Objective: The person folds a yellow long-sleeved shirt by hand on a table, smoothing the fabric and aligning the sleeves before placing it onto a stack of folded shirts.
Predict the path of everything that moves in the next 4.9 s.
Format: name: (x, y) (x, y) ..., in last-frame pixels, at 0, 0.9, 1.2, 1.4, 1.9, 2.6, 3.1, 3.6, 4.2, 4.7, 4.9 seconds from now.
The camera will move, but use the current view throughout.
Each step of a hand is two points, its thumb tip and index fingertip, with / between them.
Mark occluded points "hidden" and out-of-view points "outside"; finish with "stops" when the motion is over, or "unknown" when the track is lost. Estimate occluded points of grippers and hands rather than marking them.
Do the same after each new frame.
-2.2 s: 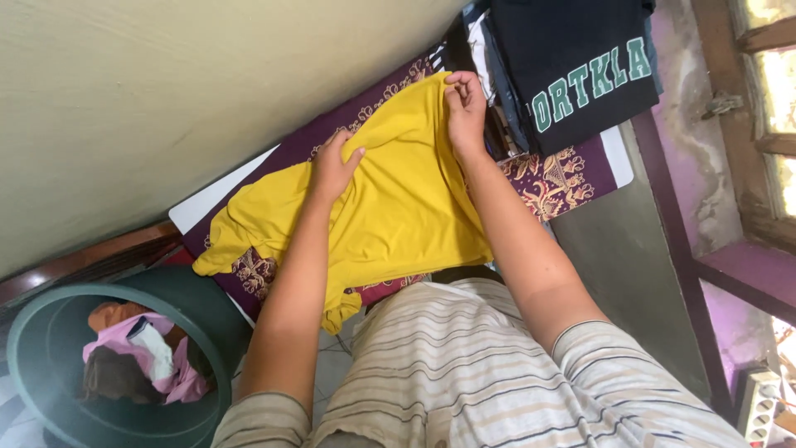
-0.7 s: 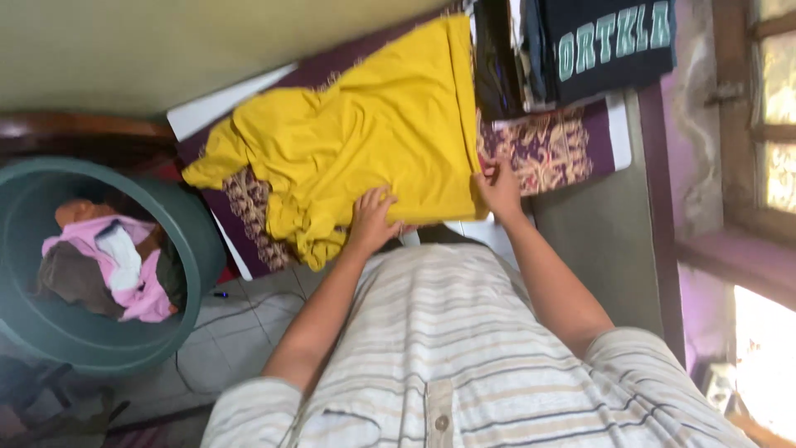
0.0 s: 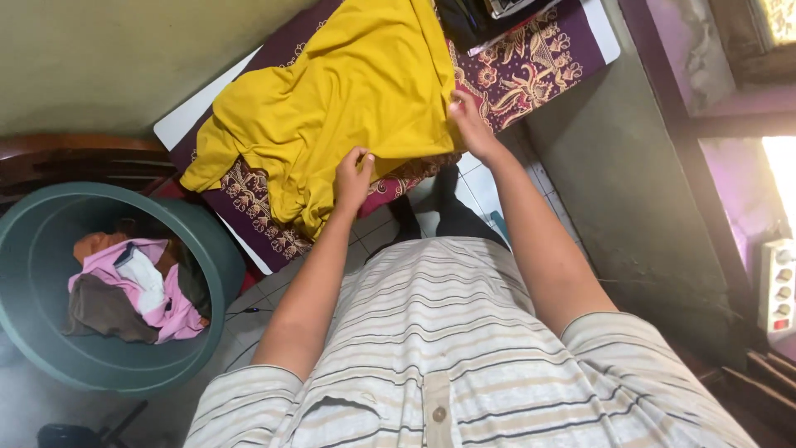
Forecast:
yellow long-sleeved shirt: (338, 106) (377, 109) (377, 111) (374, 122) (357, 138) (346, 147) (360, 132) (354, 128) (355, 125) stops
left hand: (373, 159)/(368, 156) (407, 185)/(400, 183) (405, 187)/(398, 183) (369, 194)/(355, 189) (340, 246)/(326, 239) (324, 257)/(308, 251) (298, 229)/(295, 222) (270, 244)/(268, 238) (307, 226)/(274, 243) (287, 246)/(281, 238) (271, 250)/(263, 243)
right hand: (456, 109)/(456, 97) (523, 116)/(532, 98) (529, 118)/(537, 101) (498, 131)/(501, 109) (390, 218)/(377, 200) (402, 219)/(391, 213) (489, 138)/(523, 117) (528, 103)/(536, 100) (507, 124)/(522, 97) (522, 103)/(524, 103) (524, 82)/(533, 96)

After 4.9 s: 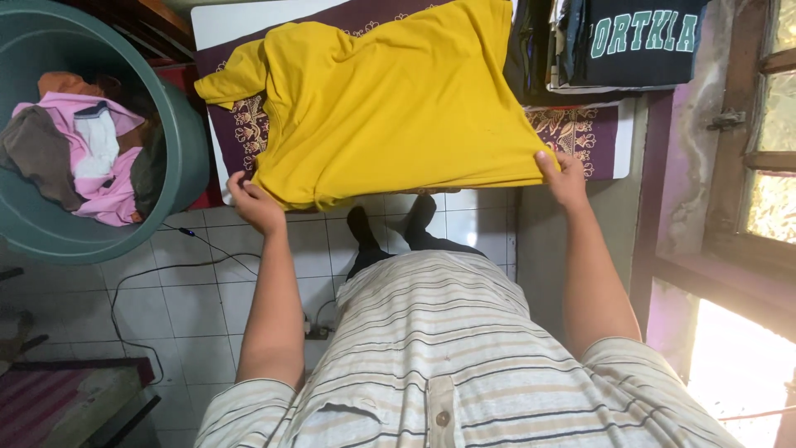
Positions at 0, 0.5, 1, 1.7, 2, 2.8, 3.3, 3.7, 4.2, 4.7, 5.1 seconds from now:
yellow long-sleeved shirt: (386, 109) (382, 109) (382, 90) (363, 82) (363, 79) (365, 93) (354, 94) (350, 99) (348, 94) (348, 100) (362, 103)
left hand: (244, 182)/(239, 172) (266, 185)/(249, 180) (269, 81)/(255, 80) (243, 38)/(230, 34) (238, 32)/(218, 26) (386, 112)/(386, 94) (401, 124)/(401, 89) (403, 125)/(395, 111) (397, 86)/(393, 84) (406, 9)/(405, 8) outside
right hand: (540, 157)/(541, 172) (519, 171)/(530, 164) (469, 77)/(479, 64) (481, 9)/outside outside (487, 95)/(489, 83) (453, 97)/(460, 80) (451, 94)/(461, 89) (419, 96)/(434, 68) (471, 103)/(486, 83) (466, 153)/(472, 143)

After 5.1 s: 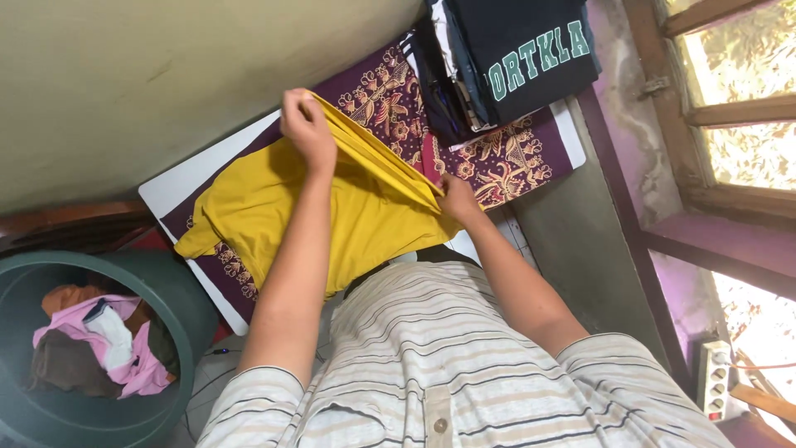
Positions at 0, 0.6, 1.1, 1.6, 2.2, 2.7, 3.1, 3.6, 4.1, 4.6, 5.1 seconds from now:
yellow long-sleeved shirt: (326, 209) (342, 195) (351, 206) (347, 204) (332, 203) (343, 188) (353, 188) (359, 162) (359, 153) (363, 151) (365, 158)
left hand: (306, 95)/(308, 100) (370, 70)/(370, 63) (331, 255)/(318, 250) (302, 292)/(282, 296) (259, 301)/(252, 302) (305, 239)/(284, 231) (346, 140)/(326, 125) (348, 164)/(309, 153) (319, 163)/(273, 154) (244, 158)/(238, 154) (268, 179)/(249, 173)
right hand: (438, 197)/(439, 185) (498, 206)/(500, 191) (476, 204)/(484, 175) (499, 202)/(507, 200) (496, 201)/(503, 206) (495, 214)/(506, 206) (423, 101)/(424, 84) (407, 36)/(404, 22) (416, 17)/(413, 4) (422, 13)/(422, 8) (423, 16)/(422, 6)

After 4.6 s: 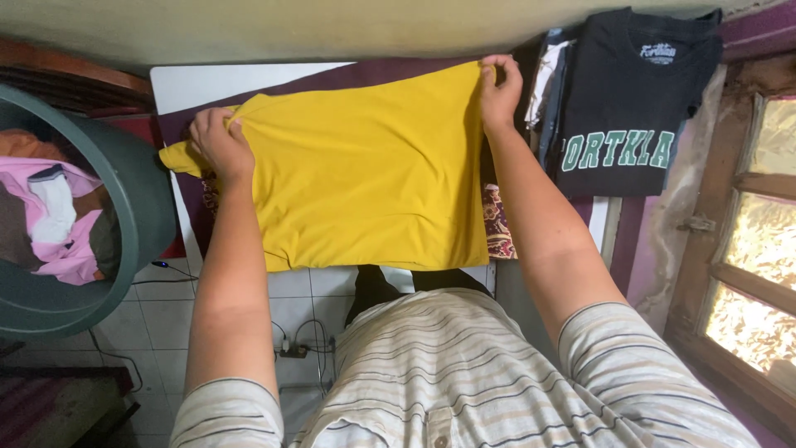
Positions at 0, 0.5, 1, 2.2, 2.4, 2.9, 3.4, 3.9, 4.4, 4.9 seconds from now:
yellow long-sleeved shirt: (358, 174) (356, 183) (344, 185) (366, 188) (361, 190) (347, 201) (355, 180) (353, 177) (353, 179) (349, 184)
left hand: (235, 122)/(230, 116) (250, 155)/(233, 141) (264, 262)/(241, 255) (279, 286)/(284, 287) (270, 292)/(270, 290) (236, 282)/(237, 274) (243, 228)/(240, 218) (277, 242)/(250, 219) (271, 239)/(256, 220) (259, 252)/(256, 233)
right hand: (486, 68)/(486, 65) (484, 75)/(486, 66) (415, 245)/(416, 222) (487, 264)/(499, 259) (493, 262)/(493, 260) (505, 242)/(513, 230) (499, 190)/(503, 189) (476, 210)/(513, 200) (454, 201)/(474, 190) (305, 258)/(307, 253)

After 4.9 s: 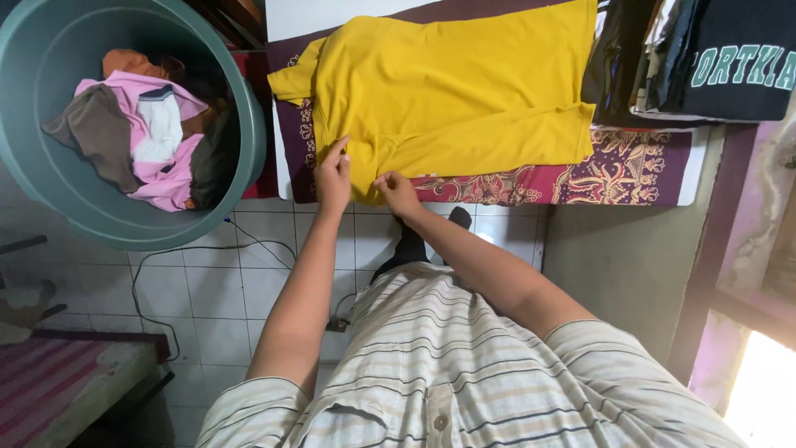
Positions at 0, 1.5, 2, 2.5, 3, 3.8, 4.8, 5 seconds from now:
left hand: (346, 157)/(346, 136) (346, 170)/(339, 136) (324, 135)/(319, 134) (328, 140)/(323, 137) (438, 123)/(441, 99) (395, 112)/(386, 101) (381, 114)/(374, 94) (403, 138)/(398, 113)
right hand: (377, 182)/(378, 180) (396, 155)/(400, 141) (430, 168)/(433, 167) (478, 143)/(486, 126) (465, 140)/(465, 131) (533, 129)/(538, 119) (558, 107)/(564, 107) (517, 118)/(525, 109)

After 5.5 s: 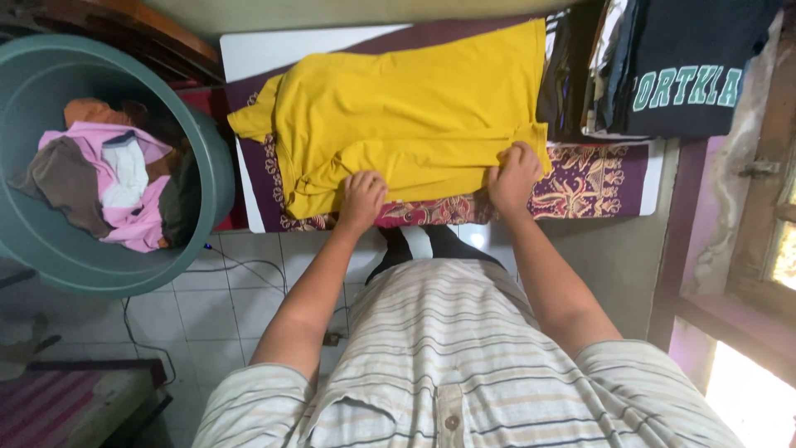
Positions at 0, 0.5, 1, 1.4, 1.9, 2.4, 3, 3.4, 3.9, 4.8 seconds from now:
yellow long-sleeved shirt: (404, 124) (401, 123) (399, 125) (395, 124) (397, 129) (395, 126) (394, 125) (388, 122) stops
left hand: (385, 192)/(383, 187) (397, 191)/(396, 183) (455, 181)/(454, 165) (442, 191)/(445, 186) (430, 186)/(431, 176) (427, 191)/(427, 186) (395, 187)/(379, 154) (376, 181)/(343, 152) (335, 185)/(302, 160) (319, 185)/(295, 156)
right hand: (495, 165)/(504, 149) (470, 149)/(482, 127) (489, 134)/(492, 124) (493, 128)/(493, 122) (488, 153)/(513, 138) (508, 153)/(514, 142) (422, 193)/(418, 166) (469, 163)/(473, 130) (424, 158)/(423, 129) (429, 153)/(443, 118)

